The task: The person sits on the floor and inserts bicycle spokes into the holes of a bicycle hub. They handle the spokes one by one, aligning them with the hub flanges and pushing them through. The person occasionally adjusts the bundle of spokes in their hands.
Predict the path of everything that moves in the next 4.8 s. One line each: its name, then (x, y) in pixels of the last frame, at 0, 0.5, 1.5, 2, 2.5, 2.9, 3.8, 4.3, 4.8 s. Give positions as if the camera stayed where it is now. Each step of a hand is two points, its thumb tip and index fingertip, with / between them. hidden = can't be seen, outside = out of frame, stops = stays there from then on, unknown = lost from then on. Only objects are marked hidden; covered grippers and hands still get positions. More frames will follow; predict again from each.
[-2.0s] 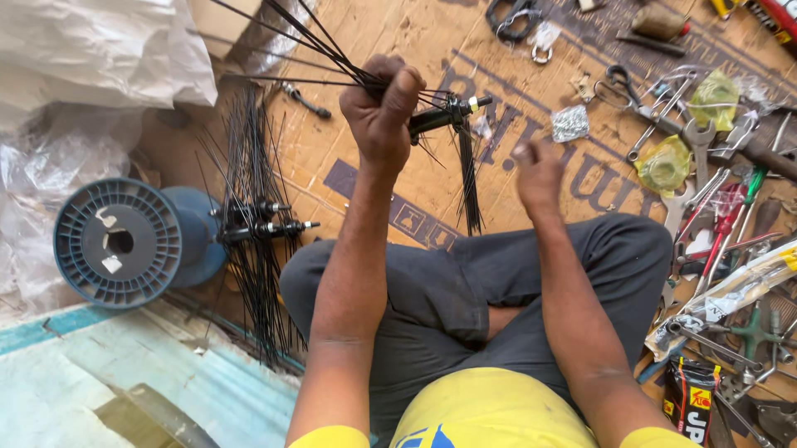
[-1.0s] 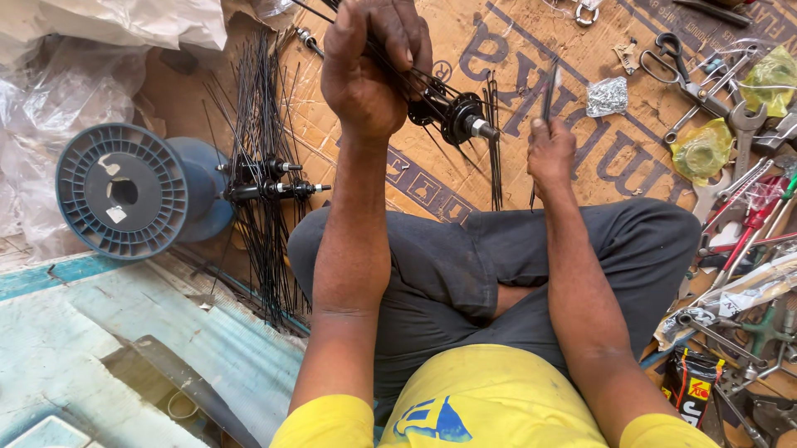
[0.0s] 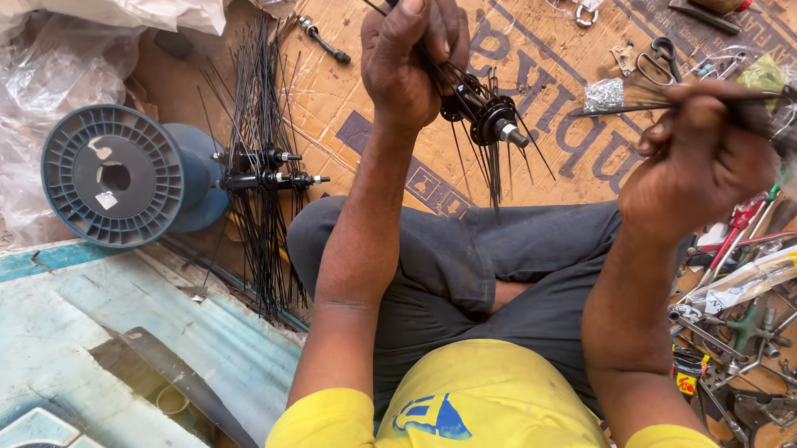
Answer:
black bicycle hub with spokes: (478, 109) (494, 125) (480, 110) (462, 104) (477, 129) (493, 138) (473, 120) (477, 111) (473, 103)
bundle of black spokes: (691, 102) (632, 143) (674, 114) (652, 127) (747, 22) (720, 19) (740, 48) (575, 59) (662, 86)
small clear plastic wrapper with red end: hidden hidden (741, 192) (743, 196) outside (768, 121) (639, 108) (566, 100) (708, 178)
left hand: (406, 1)/(427, 53) (420, 9)/(444, 64) outside/(424, 17) outside/(416, 14) outside/(449, 31) outside/(490, 29) (466, 1)/(476, 26) (480, 10)/(488, 36) outside/(418, 20)
right hand: (707, 107)/(694, 96) (617, 154)/(616, 120) (646, 116)/(628, 106) (601, 138)/(583, 114) (731, 31)/(702, 18) (708, 19)/(659, 10) (790, 19)/(758, 11) (539, 68)/(543, 55) (657, 78)/(645, 57)

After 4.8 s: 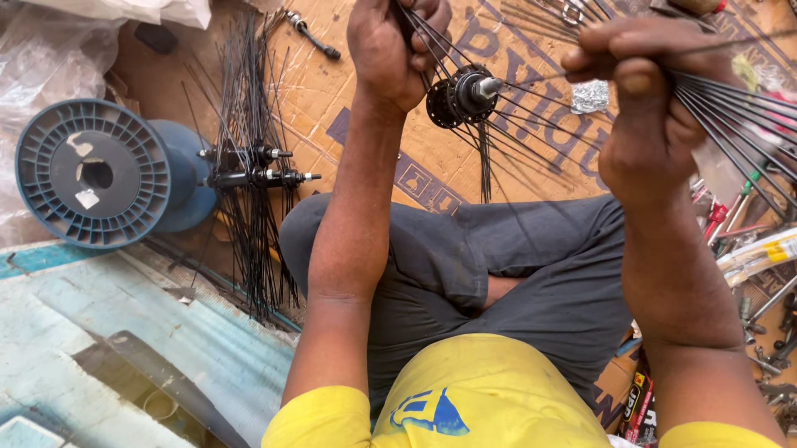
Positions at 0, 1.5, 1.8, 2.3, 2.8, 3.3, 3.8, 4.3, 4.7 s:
black bicycle hub with spokes: (463, 96) (446, 87) (442, 86) (449, 77) (451, 85) (454, 84) (457, 85) (460, 56) (462, 54)
bundle of black spokes: (660, 72) (625, 49) (627, 45) (733, 70) (639, 85) (622, 91) (567, 79) (588, 105) (607, 127)
small clear plastic wrapper with red end: (725, 156) (693, 117) (699, 115) (719, 117) (739, 120) (723, 122) (572, 129) (633, 128) (696, 128)
left hand: outside/(407, 10) outside/(388, 5) outside/(386, 5) outside outside/(397, 2) outside/(403, 1) outside/(408, 1) outside/(372, 13) (308, 10)/(361, 26)
right hand: (650, 67)/(638, 46) (583, 45)/(575, 32) (581, 39)/(568, 28) (687, 84)/(652, 60) (607, 94)/(576, 83) (585, 102)/(567, 90) (513, 89)/(519, 89) (752, 111)/(722, 96) (599, 122)/(572, 105)

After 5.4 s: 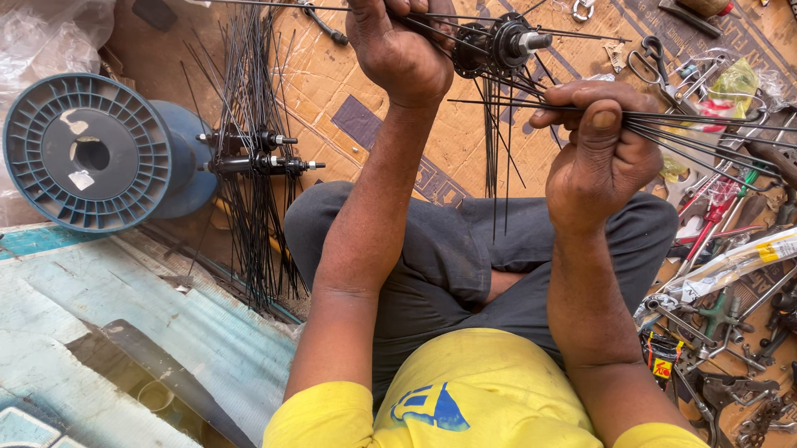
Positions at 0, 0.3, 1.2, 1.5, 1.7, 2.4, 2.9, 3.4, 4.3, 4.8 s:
black bicycle hub with spokes: (493, 45) (494, 45) (496, 44) (497, 45) (499, 49) (487, 50) (502, 53) (502, 58) (496, 62) (488, 68)
bundle of black spokes: (623, 118) (624, 116) (612, 108) (605, 111) (584, 99) (720, 204) (596, 123) (584, 139) (588, 118) (681, 189)
small clear plastic wrapper with red end: (704, 131) (699, 135) (688, 117) (674, 118) (632, 83) (641, 113) (648, 137) (589, 166) (576, 140) (741, 291)
right hand: (607, 113)/(582, 97) (606, 109)/(582, 94) (585, 99)/(568, 88) (575, 101)/(559, 89) (547, 74)/(536, 78) (776, 190)/(708, 180) (561, 128)/(548, 118) (525, 130)/(528, 114) (556, 119)/(567, 97) (731, 236)/(731, 181)

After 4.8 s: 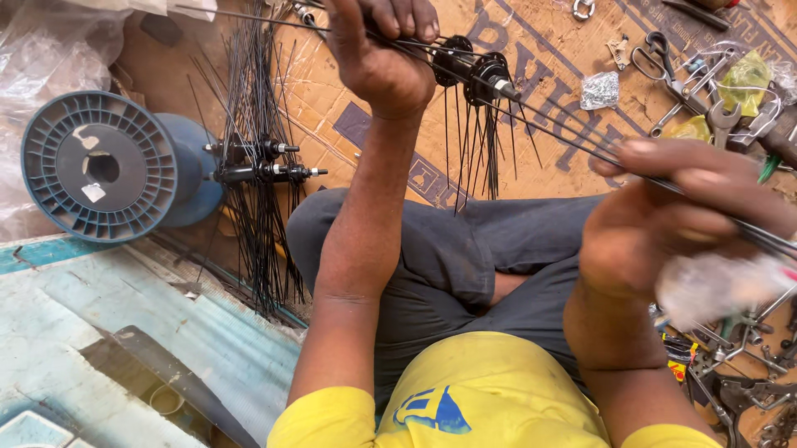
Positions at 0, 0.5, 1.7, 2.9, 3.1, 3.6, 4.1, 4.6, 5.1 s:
bundle of black spokes: (660, 183) (619, 132) (623, 92) (603, 89) (603, 91) (511, 98) (677, 115) (634, 66) hidden
small clear plastic wrapper with red end: (722, 284) (666, 197) (608, 117) (573, 108) (570, 108) (488, 124) (433, 173) stops
left hand: (329, 4)/(380, 29) (357, 4)/(397, 28) (343, 10)/(389, 29) (336, 3)/(384, 25) (334, 5)/(384, 25) outside/(379, 23) outside/(370, 19) outside/(375, 22) outside/(373, 23)
right hand: (709, 228)/(710, 173) (649, 162)/(650, 119) (597, 96)/(589, 68) (565, 82)/(565, 55) (563, 83)/(565, 59) (482, 105)/(495, 80) (683, 134)/(658, 97) (587, 80)/(573, 53) (576, 55)/(572, 15)

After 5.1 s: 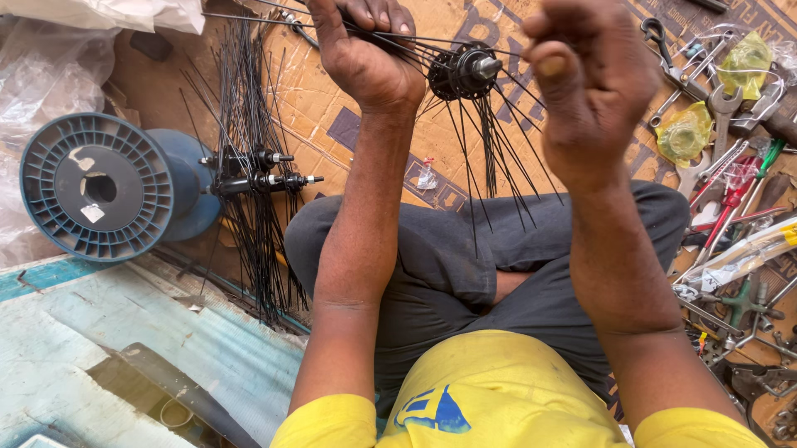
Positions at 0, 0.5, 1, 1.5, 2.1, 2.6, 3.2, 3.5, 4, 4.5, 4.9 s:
black bicycle hub with spokes: (462, 71) (455, 73) (420, 75) (431, 86) (441, 97) (466, 96) (475, 86) (473, 82) (475, 80) (478, 92) (478, 92)
bundle of black spokes: (488, 143) (488, 143) (509, 107) (515, 131) (597, 79) (694, 106) (627, 150) (642, 125) (649, 101) (624, 79) (623, 60)
left hand: (303, 6)/(362, 27) (373, 20)/(401, 38) (287, 8)/(327, 32) unknown
right hand: (560, 53)/(556, 13) (532, 123)/(538, 112) (503, 126)/(506, 108) (506, 139)/(508, 125) (596, 89)/(590, 87) (711, 120)/(713, 97) (617, 146)/(610, 113) (643, 118)/(624, 92) (665, 97)/(629, 83) (619, 76)/(606, 64) (612, 51)/(605, 64)

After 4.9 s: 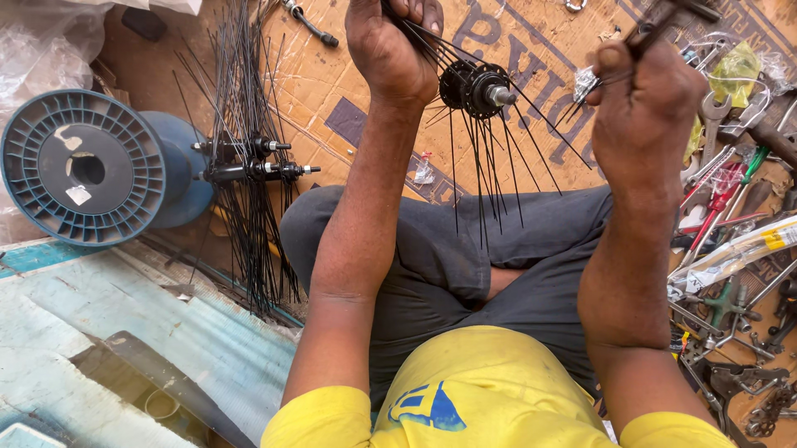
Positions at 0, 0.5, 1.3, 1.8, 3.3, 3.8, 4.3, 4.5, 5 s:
bundle of black spokes: (629, 56) (696, 98) (642, 143) (602, 133) (707, 154) (652, 152) (637, 155) (634, 143) (659, 84)
left hand: outside/(391, 12) outside/(391, 16) outside/(397, 18) outside/(399, 18) outside/(400, 7) outside/(406, 9) stops
right hand: (610, 52)/(601, 66) (679, 92)/(648, 71) (611, 141)/(602, 102) (559, 116)/(552, 92) (648, 141)/(627, 117) (618, 154)/(600, 122) (601, 151)/(586, 123) (595, 142)/(581, 115) (608, 91)/(597, 78)

